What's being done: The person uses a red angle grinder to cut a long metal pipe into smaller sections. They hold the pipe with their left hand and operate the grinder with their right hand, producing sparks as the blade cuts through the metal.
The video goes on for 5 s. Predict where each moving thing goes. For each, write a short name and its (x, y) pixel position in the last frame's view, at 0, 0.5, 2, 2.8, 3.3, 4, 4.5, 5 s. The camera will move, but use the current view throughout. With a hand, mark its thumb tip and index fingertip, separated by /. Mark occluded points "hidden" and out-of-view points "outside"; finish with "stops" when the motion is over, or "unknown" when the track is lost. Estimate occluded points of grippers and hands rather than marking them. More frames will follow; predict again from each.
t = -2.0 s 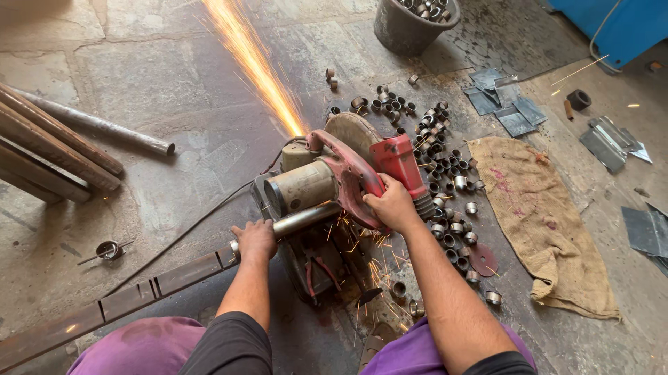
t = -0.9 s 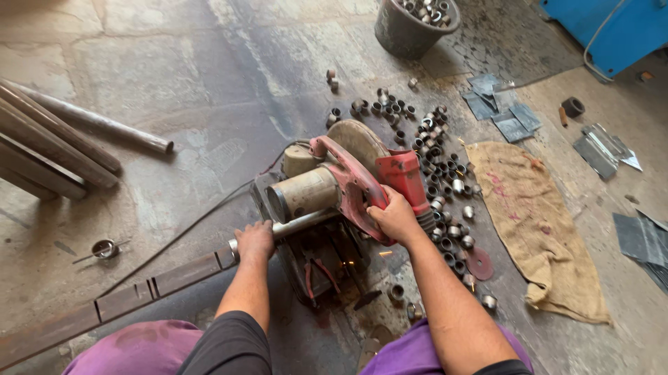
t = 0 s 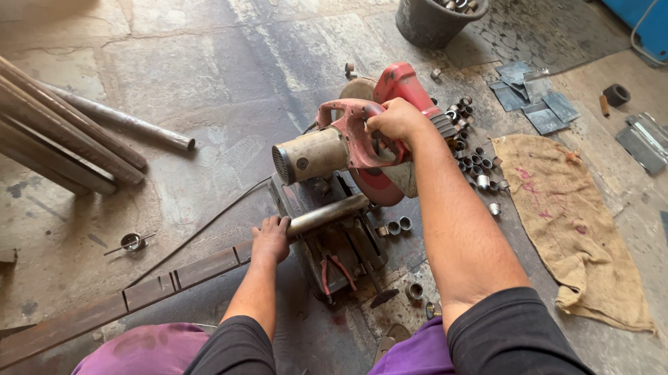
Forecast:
red chop saw: (360, 141) (362, 140) (362, 155) (363, 158) (362, 160) (363, 166) (364, 169) (365, 173)
right hand: (369, 130)/(371, 128) (370, 131)/(371, 129) (376, 155)/(379, 150) (378, 158)/(380, 154) (377, 162)/(381, 158) (379, 169)/(381, 162) (381, 175)/(382, 164) (381, 182)/(382, 169)

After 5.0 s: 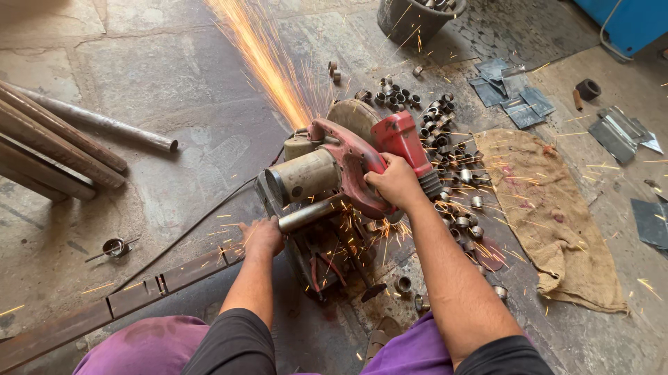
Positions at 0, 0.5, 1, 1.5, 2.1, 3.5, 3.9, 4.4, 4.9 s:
red chop saw: (352, 168) (352, 171) (351, 174) (351, 177) (352, 178) (341, 132) stops
shiny steel pipe: (302, 217) (301, 218) (301, 217) (301, 218) (301, 218) (308, 213) (270, 207) (274, 196) (280, 200)
left hand: (279, 238)/(275, 225) (272, 232)/(275, 222) (275, 237)/(276, 222) (270, 237)/(275, 221) (270, 236)/(275, 222) (279, 234)/(283, 214) (245, 235)/(239, 212) (252, 220)/(250, 201) (254, 226)/(253, 204)
right hand: (368, 176)/(369, 163) (368, 182)/(370, 168) (368, 189)/(370, 174) (368, 192)/(371, 179) (368, 196)/(372, 183) (348, 115)/(351, 115) stops

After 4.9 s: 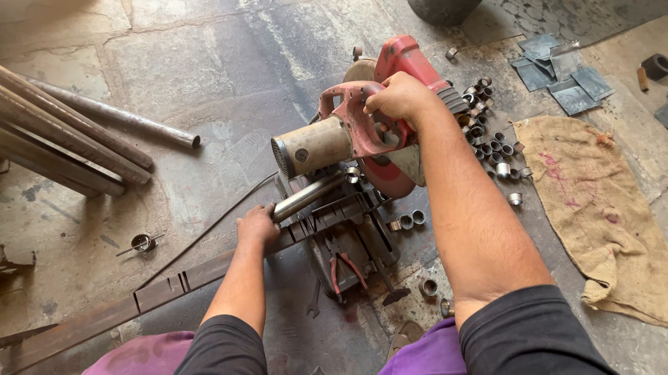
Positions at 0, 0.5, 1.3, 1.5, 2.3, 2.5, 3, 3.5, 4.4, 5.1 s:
red chop saw: (361, 126) (360, 129) (359, 123) (360, 123) (357, 127) (357, 128) (360, 142) (362, 147) (362, 147) (363, 153)
shiny steel pipe: (300, 200) (314, 197) (326, 212) stops
left hand: (273, 226)/(273, 204) (289, 219)/(293, 196) (299, 238)/(297, 211) (294, 235)/(298, 208) (302, 235)/(300, 213) stops
right hand: (369, 110)/(372, 108) (369, 113)/(372, 110) (366, 107)/(369, 105) (367, 109)/(369, 106) (366, 114)/(368, 111) (366, 115)/(368, 113) (375, 134)/(376, 133) (376, 142)/(379, 140) (376, 145)/(380, 141) (378, 153)/(381, 146)

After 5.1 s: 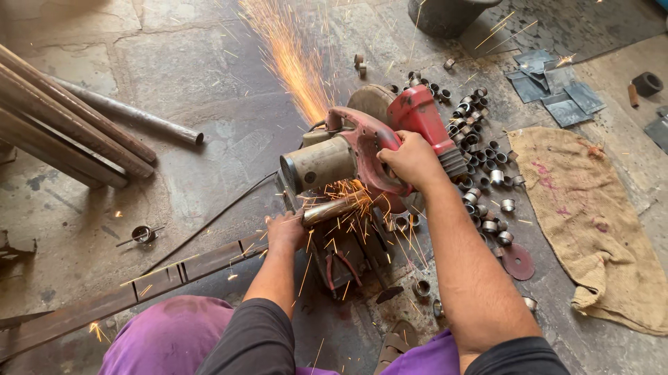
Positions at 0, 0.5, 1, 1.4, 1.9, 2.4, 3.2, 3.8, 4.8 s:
red chop saw: (366, 155) (368, 159) (366, 162) (364, 165) (365, 167) (365, 171) (368, 173) (372, 178) (363, 132)
left hand: (300, 232)/(301, 212) (297, 226)/(301, 211) (297, 225)/(300, 214) (296, 226)/(300, 211) (300, 230)/(301, 211) (295, 228)/(303, 213) (294, 229)/(301, 221) (295, 226)/(300, 217) (309, 229)/(308, 197)
right hand: (382, 155)/(384, 149) (383, 162)/(385, 153) (382, 168)/(387, 157) (382, 174)/(386, 161) (383, 180)/(389, 166) (384, 186)/(391, 172) (386, 192)/(394, 179) (389, 199)/(396, 184) (376, 120)/(376, 119)

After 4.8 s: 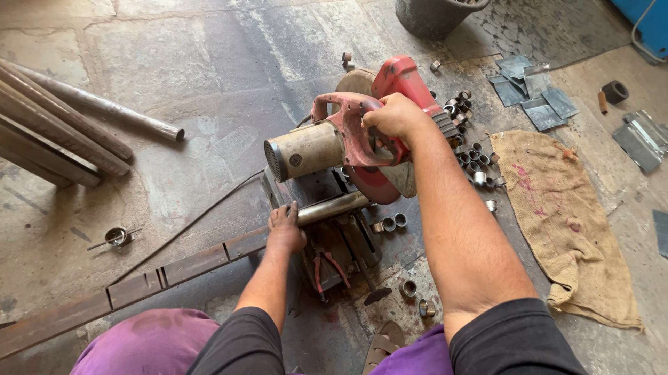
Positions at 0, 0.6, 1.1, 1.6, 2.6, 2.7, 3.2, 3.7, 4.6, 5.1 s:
red chop saw: (354, 136) (356, 140) (358, 149) (359, 150) (361, 153) (361, 154) (361, 157) (360, 159) (359, 166) (362, 170)
left hand: (296, 233)/(296, 200) (296, 233)/(296, 214) stops
right hand: (366, 124)/(367, 123) (370, 131)/(370, 131) (375, 145)/(375, 146) (373, 148)/(374, 148) (375, 154)/(379, 151) (375, 155)/(378, 152) (377, 161)/(380, 154) (379, 167)/(382, 157) (377, 179)/(382, 168) (377, 185)/(384, 174)

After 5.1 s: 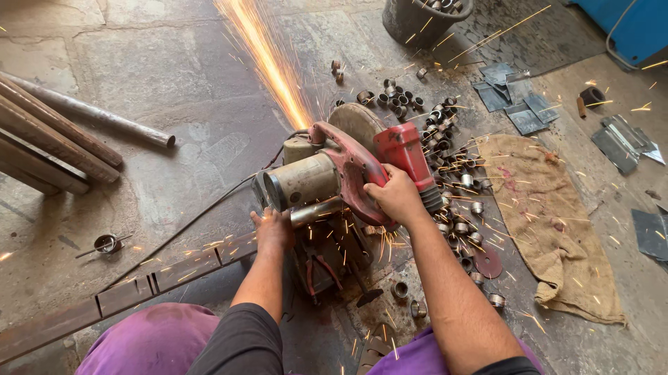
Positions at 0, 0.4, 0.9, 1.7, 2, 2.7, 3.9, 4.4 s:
red chop saw: (350, 172) (349, 175) (350, 176) (349, 177) (349, 177) (335, 132) (329, 122) (329, 113)
shiny steel pipe: (312, 213) (310, 213) (311, 213) (311, 214) (310, 215) (309, 209) (295, 191) (291, 190)
left hand: (284, 229)/(287, 216) (284, 229)/(289, 216) (281, 230)/(289, 213) (277, 235)/(290, 215) (280, 231)/(287, 213) (286, 237)/(289, 209) (276, 213)/(275, 194) (277, 211)/(272, 194)
right hand: (366, 187)/(372, 176) (366, 191)/(371, 179) (367, 195)/(371, 183) (366, 197)/(371, 186) (367, 200)/(371, 188) (343, 118)/(346, 115) (335, 102)/(341, 99) (330, 83)/(341, 86)

